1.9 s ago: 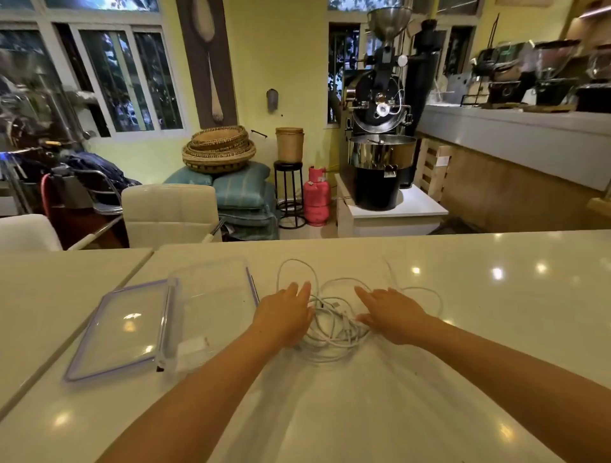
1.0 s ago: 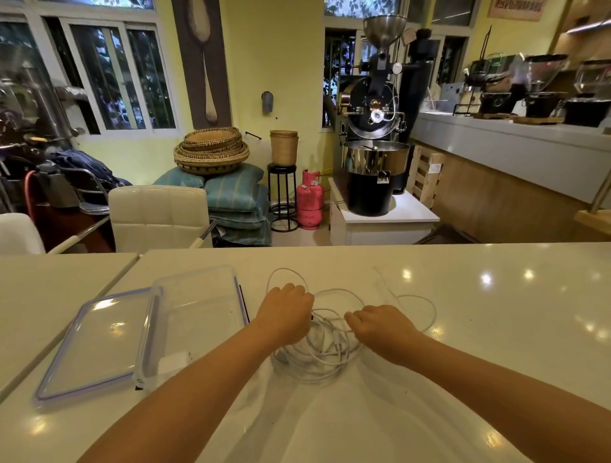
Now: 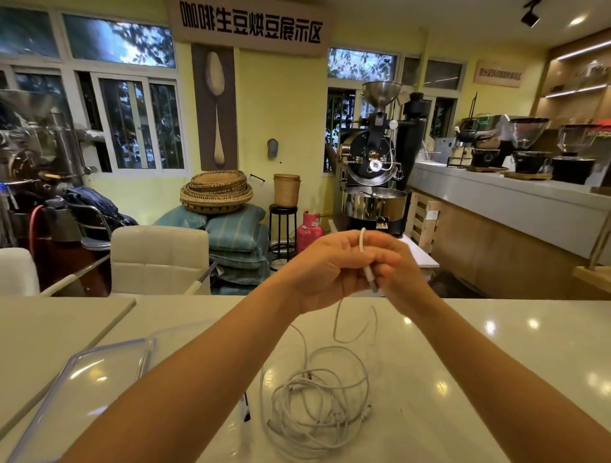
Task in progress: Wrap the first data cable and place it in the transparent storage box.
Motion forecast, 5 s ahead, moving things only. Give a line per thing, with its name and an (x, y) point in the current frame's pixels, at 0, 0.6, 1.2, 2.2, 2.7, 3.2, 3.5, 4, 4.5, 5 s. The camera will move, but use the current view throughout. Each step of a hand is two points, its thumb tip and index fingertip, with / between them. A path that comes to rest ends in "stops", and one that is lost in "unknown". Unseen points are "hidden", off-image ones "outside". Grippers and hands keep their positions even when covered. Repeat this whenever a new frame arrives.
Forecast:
white data cable: (365, 263) (320, 269) (359, 271) (321, 265) (351, 238) (337, 220) (325, 237) (324, 240) (342, 251) (355, 248)
left hand: (379, 255)/(392, 245) (333, 246)/(345, 233) (348, 240)/(368, 265) (324, 225)/(327, 241) (350, 241)/(363, 261) (350, 206)/(356, 223) (329, 199)/(340, 212) (325, 213)/(333, 224) (347, 245)/(354, 268) (362, 217)/(375, 241)
right hand: (350, 242)/(344, 245) (314, 293)/(299, 302) (354, 212)/(356, 219) (320, 271)/(319, 283) (345, 197)/(354, 206) (312, 258)/(310, 269) (313, 279)/(303, 285) (308, 287)/(302, 291) (343, 235)/(352, 233) (339, 211)/(332, 231)

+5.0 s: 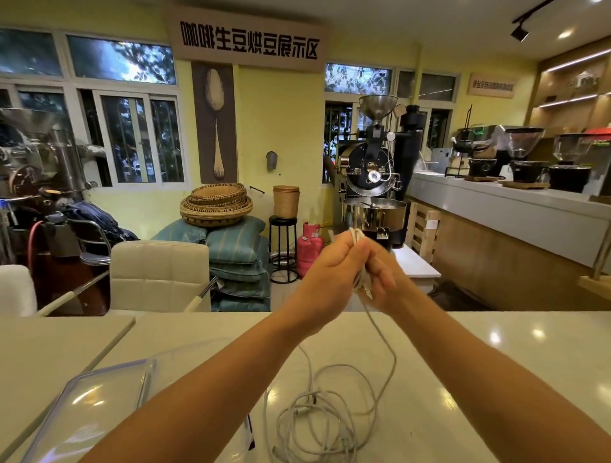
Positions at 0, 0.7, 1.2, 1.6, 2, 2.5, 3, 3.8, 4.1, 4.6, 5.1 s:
white data cable: (361, 267) (323, 259) (343, 264) (334, 251) (316, 251) (316, 289) (330, 259) (323, 264) (320, 262) (318, 266) (315, 272)
left hand: (368, 237)/(382, 262) (329, 248)/(330, 268) (351, 256)/(355, 281) (345, 220)/(351, 240) (326, 236)/(322, 254) (330, 268)/(329, 295) (331, 236)/(333, 260) (309, 234)/(323, 255) (302, 230)/(316, 251) (303, 236)/(310, 256) (302, 244)/(308, 266)
right hand: (343, 230)/(337, 251) (329, 265)/(334, 275) (342, 233)/(348, 238) (311, 249)/(303, 257) (313, 303)/(313, 317) (350, 252)/(351, 259) (346, 232)/(340, 243) (323, 253)/(310, 259) (311, 267)/(304, 264) (316, 276)/(309, 267) (314, 281)/(309, 260)

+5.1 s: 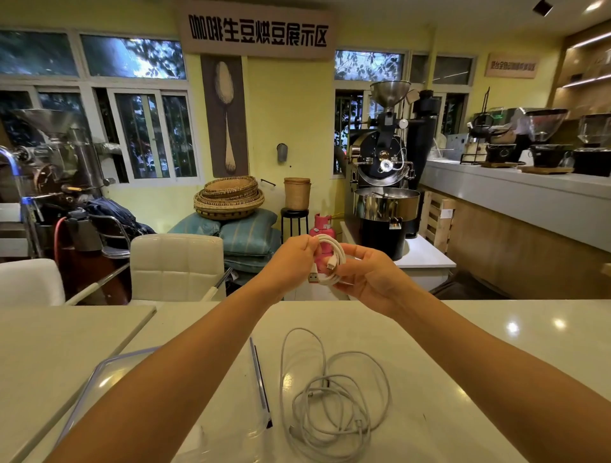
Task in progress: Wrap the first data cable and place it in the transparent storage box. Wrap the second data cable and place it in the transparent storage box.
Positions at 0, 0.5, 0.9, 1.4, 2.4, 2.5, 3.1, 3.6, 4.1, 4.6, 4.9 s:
white data cable: (327, 259) (323, 257) (307, 262) (298, 274) (210, 342) (207, 347) (203, 363) (202, 372) (194, 373) stops
left hand: (314, 231)/(320, 253) (315, 230)/(323, 237) (304, 239)/(304, 247) (296, 249)/(295, 255) (214, 328)/(211, 325) (210, 333)/(208, 329) (186, 359)/(195, 351) (191, 352)/(194, 348) (188, 351)/(199, 343) (259, 302)/(263, 303) (306, 331)/(307, 325)
right hand: (327, 268)/(321, 247) (318, 264)/(312, 238) (308, 256)/(302, 259) (308, 265)/(311, 269) (225, 336)/(228, 326) (221, 342)/(225, 332) (207, 384)/(210, 378) (204, 390)/(206, 380) (210, 378)/(221, 352) (279, 320)/(286, 301) (330, 339)/(328, 321)

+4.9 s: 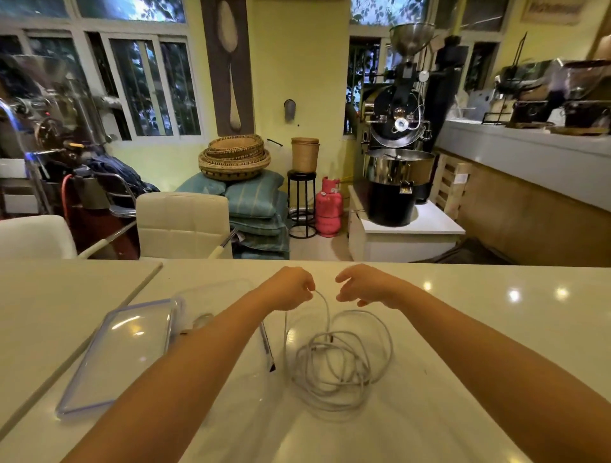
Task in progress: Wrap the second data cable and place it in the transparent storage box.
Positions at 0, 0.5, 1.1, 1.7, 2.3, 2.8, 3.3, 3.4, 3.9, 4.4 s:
white data cable: (330, 368) (334, 368) (340, 364) (349, 356) (353, 270) (354, 189) (361, 188) (357, 200) (370, 259) (462, 289)
left hand: (310, 288)/(312, 283) (323, 325)/(324, 317) (341, 308)/(340, 302) (337, 310)/(336, 306) (348, 240)/(355, 255) (303, 174)/(316, 188) (346, 169)/(352, 150) (365, 169)/(369, 130) (367, 151)/(389, 150) (331, 184)/(342, 199)
right hand: (334, 297)/(333, 280) (351, 340)/(351, 334) (349, 333)/(353, 328) (356, 337)/(360, 333) (378, 237)/(378, 233) (390, 177)/(393, 175) (387, 215)/(390, 214) (376, 227)/(380, 227) (359, 248)/(359, 250) (369, 241)/(371, 251)

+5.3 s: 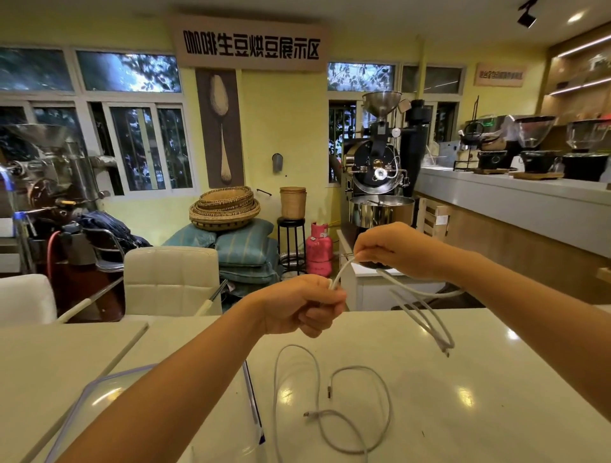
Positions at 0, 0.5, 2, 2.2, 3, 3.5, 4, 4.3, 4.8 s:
white data cable: (396, 286) (397, 314) (305, 330) (311, 342) (331, 295) (338, 255) (331, 256) (334, 271) (330, 281)
left hand: (346, 296)/(337, 312) (356, 264)/(332, 273) (349, 218)/(338, 242) (348, 213)/(335, 237) (320, 255)/(319, 283) (334, 286)/(333, 301) (346, 274)/(332, 299) (350, 266)/(338, 294) (339, 256)/(333, 284)
right hand: (353, 251)/(353, 258) (358, 271)/(345, 282) (327, 247)/(327, 241) (333, 243)/(312, 246) (341, 280)/(332, 285) (352, 226)/(355, 238) (348, 231)/(334, 224) (340, 243)/(331, 250) (322, 297)/(316, 305)

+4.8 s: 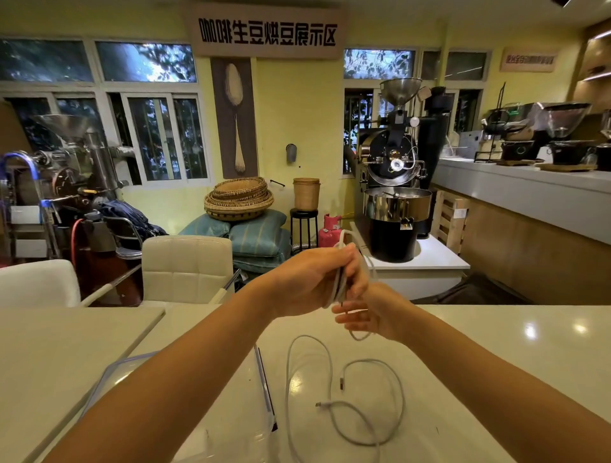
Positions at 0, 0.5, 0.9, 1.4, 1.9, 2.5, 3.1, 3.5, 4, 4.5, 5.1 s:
white data cable: (346, 272) (337, 310) (359, 308) (351, 305) (351, 272) (363, 252) (347, 266) (349, 265) (334, 277) (356, 253) (360, 271)
left hand: (356, 247)/(349, 275) (357, 234)/(358, 261) (362, 235)/(363, 264) (358, 216)/(362, 238) (330, 228)/(332, 261) (367, 254)/(363, 294) (364, 211)/(363, 240) (362, 212)/(363, 241) (349, 207)/(351, 235) (351, 253)/(358, 291) (379, 259)/(371, 286)
right hand: (337, 288)/(330, 297) (340, 245)/(342, 197) (347, 254)/(341, 260) (335, 266)/(339, 266) (339, 296)/(331, 291) (390, 186)/(381, 190) (332, 269)/(310, 285) (338, 258)/(354, 246) (313, 313)/(314, 295) (390, 226)/(372, 240) (362, 229)/(366, 248)

